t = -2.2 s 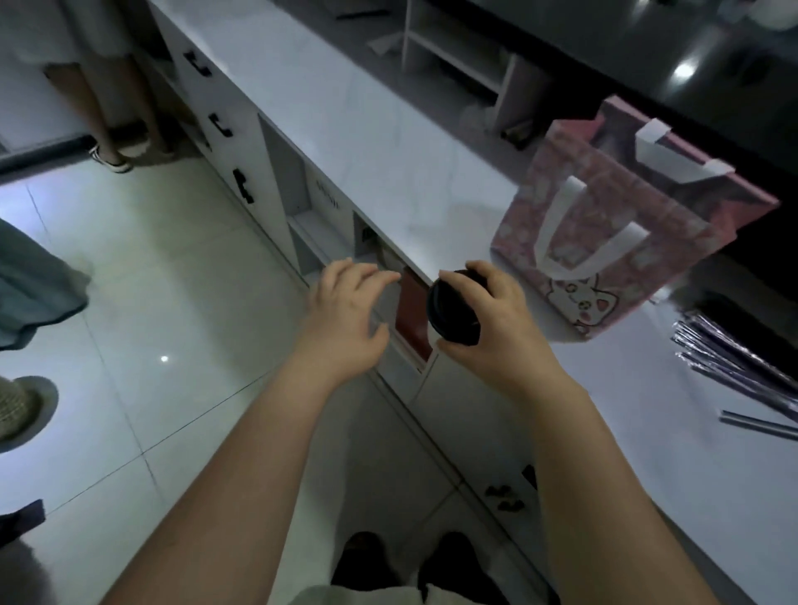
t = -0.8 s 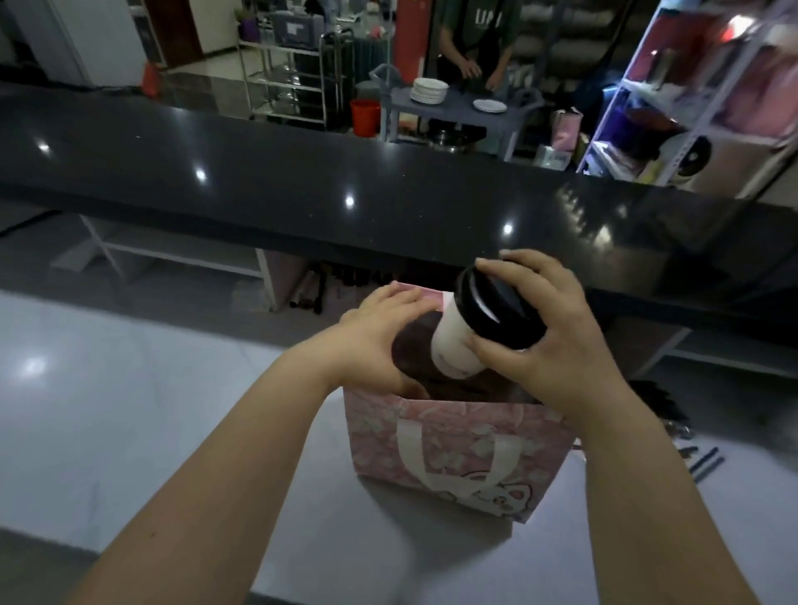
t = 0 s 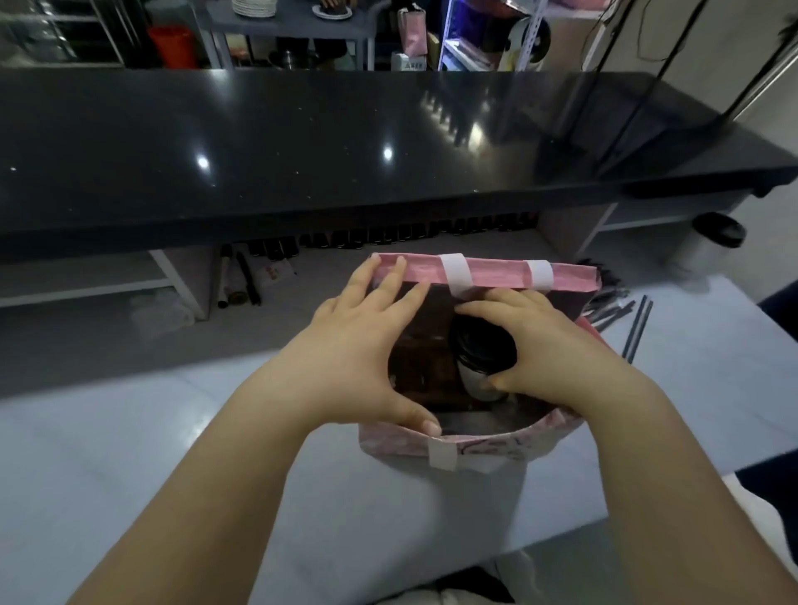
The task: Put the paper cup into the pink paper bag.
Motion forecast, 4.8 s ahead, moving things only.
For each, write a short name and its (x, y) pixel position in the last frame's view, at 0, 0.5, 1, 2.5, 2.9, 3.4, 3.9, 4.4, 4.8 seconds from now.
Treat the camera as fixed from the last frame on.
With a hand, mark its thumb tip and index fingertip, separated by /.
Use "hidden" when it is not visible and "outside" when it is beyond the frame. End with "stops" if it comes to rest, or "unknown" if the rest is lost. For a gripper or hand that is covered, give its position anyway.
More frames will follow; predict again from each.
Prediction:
white paper cup with black lid: (481, 357) (478, 378) (466, 372) hidden (441, 378) hidden hidden hidden hidden
pink cat-print bag with white handles: (474, 374) (459, 376) (468, 380) (470, 377) (473, 358) stops
left hand: (437, 431)/(429, 270) (452, 428)/(433, 263) (428, 450)/(417, 281) (425, 445)/(404, 290) (429, 362)/(405, 267) (724, 419)/(726, 369) outside outside (790, 320)/(780, 303)
right hand: (481, 381)/(453, 301) (478, 413)/(451, 324) (475, 379)/(435, 311) (406, 385)/(385, 340) (469, 336)/(447, 294) outside/(784, 402) outside outside outside

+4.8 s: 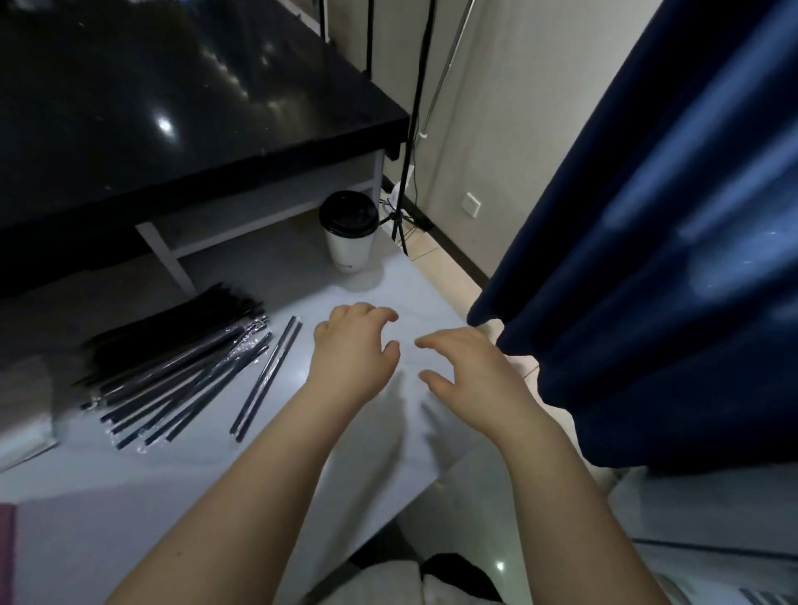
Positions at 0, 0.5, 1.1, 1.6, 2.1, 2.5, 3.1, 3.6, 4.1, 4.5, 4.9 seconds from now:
white paper cup with black lid: (349, 232) (349, 232) (308, 284) (250, 495) outside outside hidden hidden hidden hidden outside
pink cat-print bag with white handles: (6, 553) (6, 553) (6, 553) (6, 553) (6, 553) (6, 553) (6, 553) (6, 553) outside outside outside
left hand: (392, 336)/(392, 310) (290, 291)/(274, 264) (256, 380)/(228, 353) (168, 602)/(108, 590) unknown
right hand: (422, 365)/(416, 335) (341, 275)/(322, 242) (313, 297)/(273, 261) (263, 526)/(165, 511) outside unknown

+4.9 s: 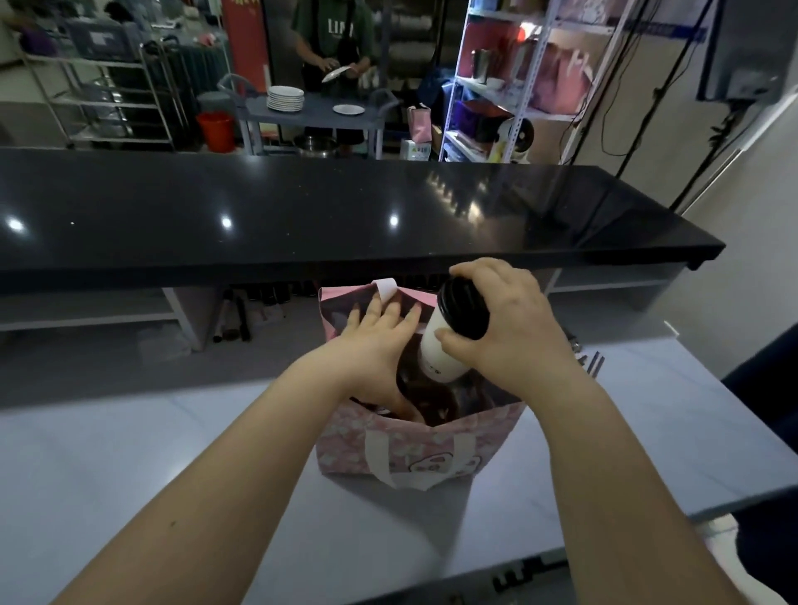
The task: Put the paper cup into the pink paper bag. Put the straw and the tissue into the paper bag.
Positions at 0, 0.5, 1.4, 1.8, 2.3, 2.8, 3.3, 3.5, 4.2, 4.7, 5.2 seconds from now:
white paper cup with black lid: (453, 328) (461, 374) (431, 375) (437, 384) (437, 398) hidden hidden hidden hidden hidden hidden
wrapped black straws: (595, 365) (595, 365) (595, 365) (595, 365) (595, 365) (595, 365) (595, 365) (595, 365) (595, 365) (595, 365) (563, 390)
left hand: (423, 418)/(420, 300) (429, 433)/(420, 303) (423, 416)/(403, 292) (427, 453)/(417, 311) (431, 448)/(415, 311) (425, 470)/(410, 332) (427, 358)/(423, 303) (472, 322)/(470, 285) (621, 406)/(613, 384) (561, 391)/(555, 376) (535, 384)/(531, 368)
right hand: (438, 333)/(449, 268) (461, 395)/(445, 339) (418, 392)/(411, 330) (424, 381)/(425, 316) (426, 410)/(427, 357) (413, 403)/(410, 364) (455, 376)/(441, 340) (497, 337)/(487, 307) (654, 412)/(648, 392) (616, 395)/(585, 375) (567, 382)/(558, 366)

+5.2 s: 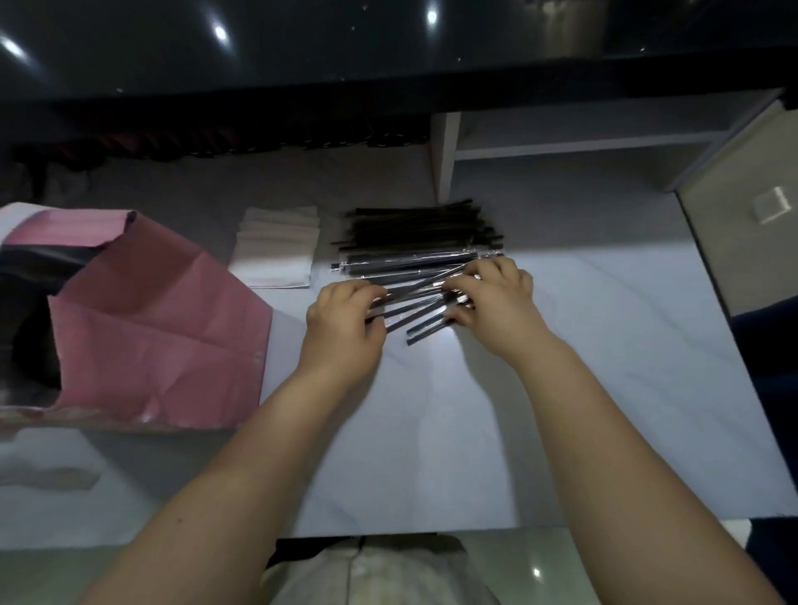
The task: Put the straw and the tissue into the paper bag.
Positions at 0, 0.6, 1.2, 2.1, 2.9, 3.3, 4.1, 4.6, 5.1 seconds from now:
pink cat-print bag with white handles: (125, 324) (125, 324) (125, 324) (125, 324) (23, 366) outside stops
wrapped black straws: (446, 321) (451, 312) (493, 242) outside (50, 249) hidden hidden hidden hidden
left hand: (373, 319)/(380, 293) (381, 330)/(386, 302) (414, 214)/(409, 172) outside outside outside (252, 232)/(265, 200) (307, 306)/(312, 270) (257, 309)/(263, 276)
right hand: (446, 312)/(445, 286) (439, 308)/(448, 303) (487, 244)/(480, 230) outside (65, 268)/(63, 254) outside (312, 199)/(287, 168) (352, 280)/(338, 266) (293, 239)/(294, 223)

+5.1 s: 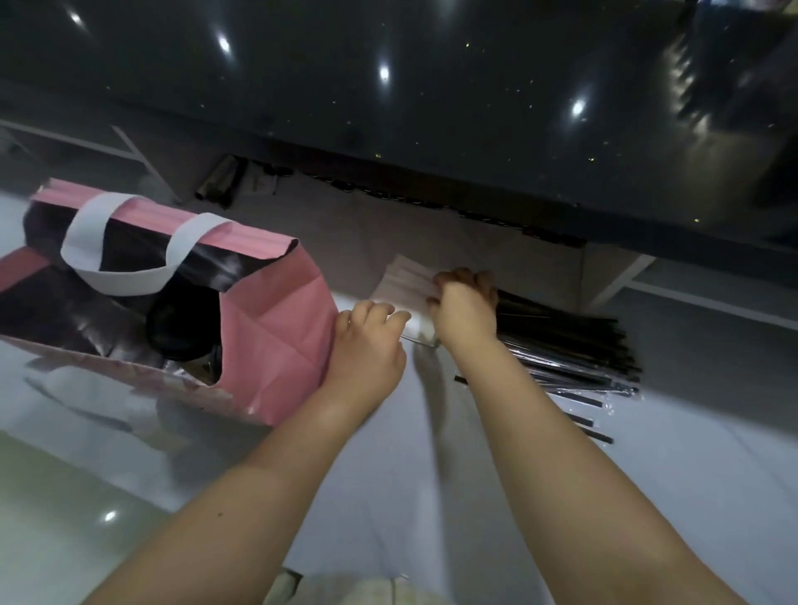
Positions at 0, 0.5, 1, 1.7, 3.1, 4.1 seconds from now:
pink cat-print bag with white handles: (181, 312) (181, 312) (181, 312) (181, 312) (181, 312) (150, 353)
white tissue: (409, 294) (425, 295) (436, 180) outside (141, 299) hidden
left hand: (386, 354)/(400, 325) (403, 318)/(414, 282) (372, 207)/(378, 120) (54, 251)/(47, 215) outside (51, 323)/(41, 305)
right hand: (433, 298)/(437, 283) (442, 301)/(442, 292) (472, 167)/(467, 135) (23, 186)/outside (191, 341)/(266, 292) (253, 292)/(255, 280)

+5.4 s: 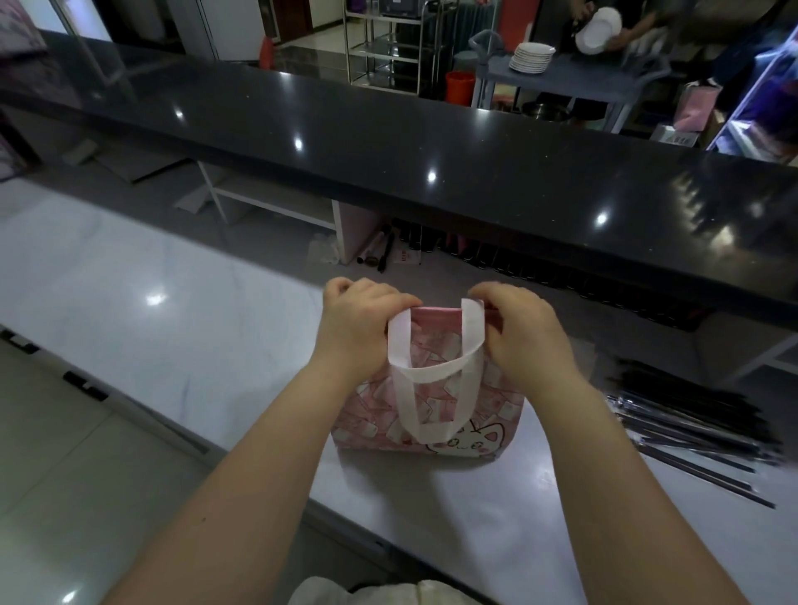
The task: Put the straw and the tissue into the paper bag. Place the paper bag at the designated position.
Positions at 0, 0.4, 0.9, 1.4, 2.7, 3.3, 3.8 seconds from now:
pink cat-print bag with white handles: (428, 384) (429, 387) (403, 379) (248, 327) outside outside outside
left hand: (405, 322)/(414, 306) (354, 317)/(364, 317) (298, 312)/(318, 304) (93, 300)/(95, 286) outside outside outside
right hand: (479, 315)/(471, 295) (508, 322)/(495, 324) (491, 309)/(480, 311) (339, 279)/(345, 257) outside outside outside

